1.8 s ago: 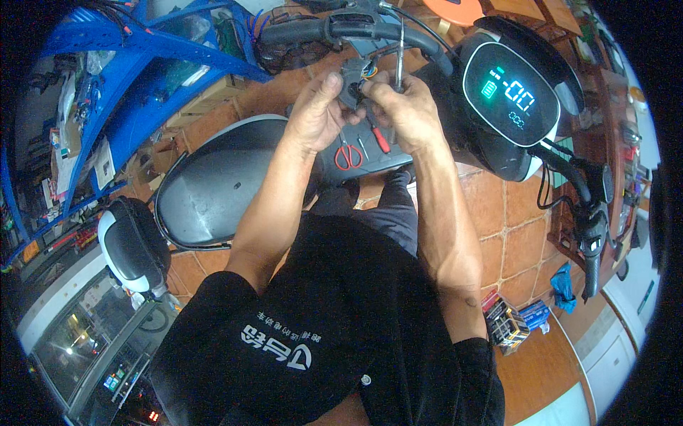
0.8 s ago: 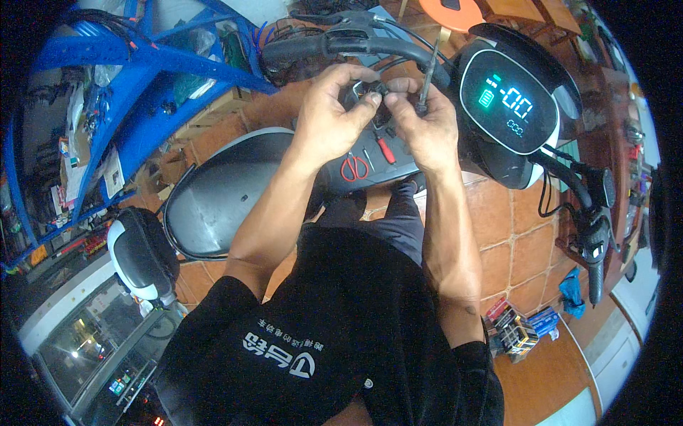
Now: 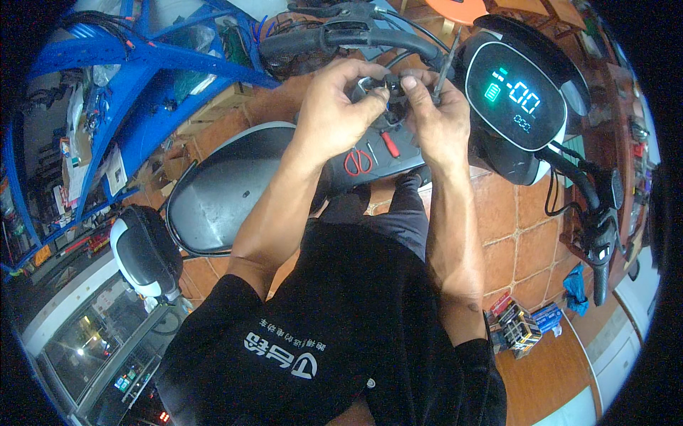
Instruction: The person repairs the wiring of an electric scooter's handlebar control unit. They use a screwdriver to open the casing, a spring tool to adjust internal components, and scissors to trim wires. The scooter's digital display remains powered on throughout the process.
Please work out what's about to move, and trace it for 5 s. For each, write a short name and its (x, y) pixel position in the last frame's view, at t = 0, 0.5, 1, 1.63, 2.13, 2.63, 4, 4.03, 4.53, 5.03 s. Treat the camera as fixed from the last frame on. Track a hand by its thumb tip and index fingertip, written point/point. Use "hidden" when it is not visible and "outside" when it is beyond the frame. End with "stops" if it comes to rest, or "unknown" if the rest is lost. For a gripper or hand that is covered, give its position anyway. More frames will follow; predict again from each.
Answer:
flathead screwdriver with clear handle: (439, 87) (439, 77) (436, 76) (433, 80) (434, 97) (427, 93) (417, 91) (416, 91) (421, 97) (424, 106)
black handlebar switch unit with colored wires: (384, 96) (388, 91) (387, 92) (383, 90) (379, 102) (370, 104) (370, 106) (370, 106) (365, 105) (368, 109)
left hand: (383, 95)/(384, 75) (383, 80)/(386, 73) (386, 74)/(388, 76) (374, 68)/(383, 67) (376, 83)/(380, 78) (362, 89)/(372, 77) (367, 110)/(372, 91) (367, 111)/(372, 91) (364, 116)/(362, 88) (378, 124)/(376, 98)
right hand: (404, 78)/(400, 84) (398, 74)/(397, 76) (398, 75)/(396, 74) (399, 76)/(397, 75) (396, 94)/(397, 87) (382, 101)/(387, 81) (387, 99)/(381, 93) (387, 99)/(381, 93) (381, 112)/(384, 94) (387, 122)/(387, 107)

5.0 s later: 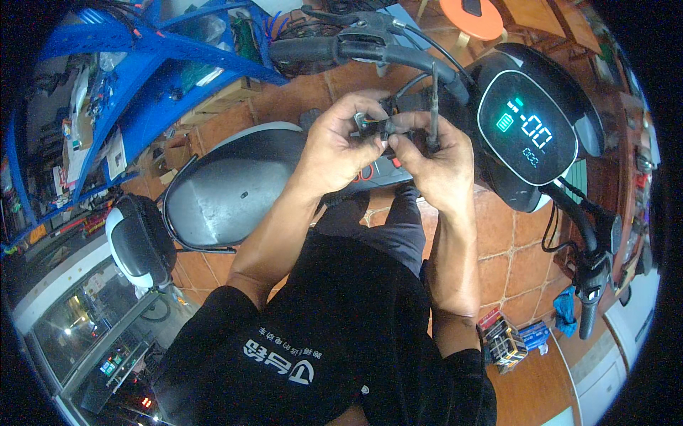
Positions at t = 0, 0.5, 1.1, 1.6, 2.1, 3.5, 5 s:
flathead screwdriver with clear handle: (433, 130) (441, 139) (451, 151) (452, 160) (455, 150) (457, 169) (459, 160)
black handlebar switch unit with colored wires: (376, 128) (387, 137) (394, 136) (397, 143) (396, 140) (398, 137) (392, 135)
left hand: (384, 143)/(385, 117) (384, 142)/(396, 121) (395, 152)/(403, 117) (399, 152)/(406, 122) (392, 145)/(400, 125) (398, 152)/(403, 129) (392, 147)/(398, 126)
right hand: (394, 143)/(395, 126) (403, 143)/(407, 129) (411, 149)/(417, 134) (414, 148)/(427, 140) (444, 150)/(447, 127) (459, 176)/(453, 153) (455, 169)/(450, 147)

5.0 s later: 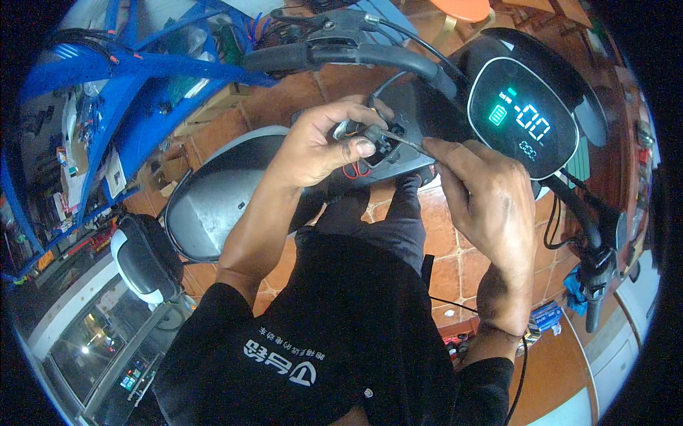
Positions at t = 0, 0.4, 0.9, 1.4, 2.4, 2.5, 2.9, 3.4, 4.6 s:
flathead screwdriver with clear handle: (448, 162) (451, 163) (444, 170) (445, 171) (441, 165) (443, 167) (435, 164) (439, 171) (435, 184)
black handlebar switch unit with colored wires: (375, 141) (374, 140) (374, 140) (373, 141) (380, 136) (381, 136) (381, 137) (386, 137) (387, 135)
left hand: (375, 155)/(382, 129) (371, 148)/(380, 129) (373, 150)/(381, 127) (373, 149)/(382, 126) (380, 145)/(384, 126) (389, 154)/(392, 134) (371, 137)/(386, 119) (373, 138)/(387, 118) (389, 146)/(396, 128)
right hand: (445, 171)/(438, 148) (453, 171)/(443, 151) (439, 172)/(430, 149) (435, 172)/(423, 152) (449, 177)/(436, 151) (441, 178)/(429, 150) (433, 169)/(418, 137) (440, 187)/(429, 146) (425, 180)/(415, 151)

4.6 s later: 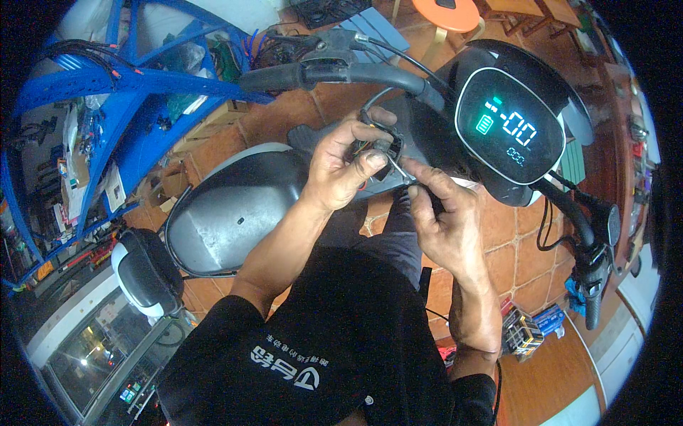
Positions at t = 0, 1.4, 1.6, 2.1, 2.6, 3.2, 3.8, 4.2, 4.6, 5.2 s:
flathead screwdriver with clear handle: (426, 194) (413, 165) (407, 164) (407, 163) (394, 133) (414, 140) (417, 147) (419, 160) (430, 159) (434, 175)
black handlebar switch unit with colored wires: (379, 149) (374, 151) (376, 148) (363, 146) (361, 141) (365, 153) (369, 155) stops
left hand: (380, 159)/(387, 142) (385, 159)/(390, 134) (383, 156)/(389, 127) (378, 160)/(371, 128) (355, 136)/(360, 111) (374, 160)/(366, 135) (373, 164)/(378, 136) (373, 162)/(380, 141) (367, 161)/(383, 139) (366, 162)/(376, 142)
right hand: (417, 191)/(405, 163) (389, 157)/(384, 146) (388, 152)/(383, 139) (391, 158)/(382, 146) (370, 141)/(373, 123) (389, 148)/(390, 127) (387, 158)/(396, 138) (410, 164)/(402, 132) (421, 164)/(413, 137) (424, 176)/(416, 156)

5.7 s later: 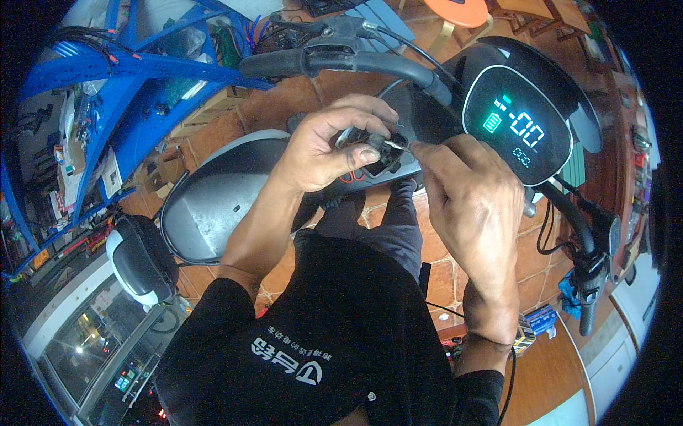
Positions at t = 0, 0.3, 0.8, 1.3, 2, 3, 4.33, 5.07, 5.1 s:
flathead screwdriver with clear handle: (448, 167) (445, 172) (440, 168) (444, 169) (457, 166) (396, 125) (401, 128) (425, 146) (428, 143)
black handlebar switch unit with colored wires: (378, 150) (375, 150) (379, 154) (378, 155) (385, 159) (340, 127) (337, 124) (395, 101) (398, 95)
left hand: (378, 163)/(385, 138) (379, 159)/(387, 136) (387, 166)/(391, 141) (386, 166)/(391, 142) (386, 165)/(394, 143) (338, 124)/(341, 79) (345, 131)/(336, 107) (390, 124)/(379, 105) (392, 120)/(382, 102)
right hand: (433, 173)/(428, 154) (425, 166)/(421, 151) (424, 172)/(419, 151) (427, 171)/(415, 141) (428, 168)/(430, 161) (364, 141)/(355, 120) (360, 131)/(351, 116) (401, 111)/(397, 95) (407, 108)/(402, 93)

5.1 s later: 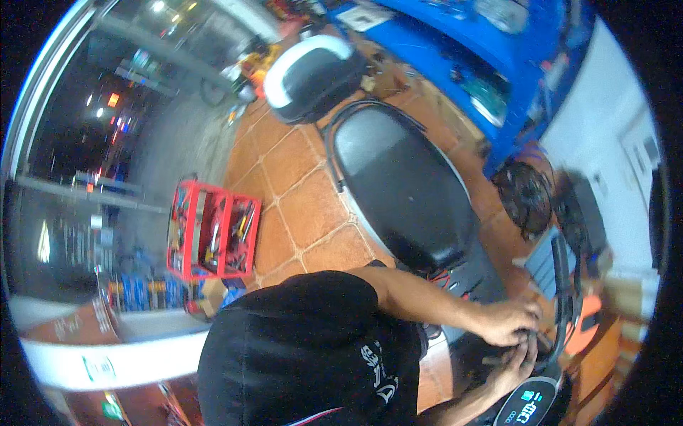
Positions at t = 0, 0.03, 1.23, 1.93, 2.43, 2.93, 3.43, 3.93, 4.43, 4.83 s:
flathead screwdriver with clear handle: (499, 361) (501, 361) (523, 402) (528, 386) (528, 387) (528, 387) (530, 386) (531, 386) (521, 394) (502, 393)
right hand: (523, 342)/(529, 332) (523, 344)/(530, 334) (509, 403)/(517, 385) (524, 363)/(531, 364) (525, 366)/(531, 364) (525, 363)/(531, 364) (528, 365)/(533, 365) (531, 364)/(534, 364) (521, 365)/(528, 369) (513, 364)/(520, 374)

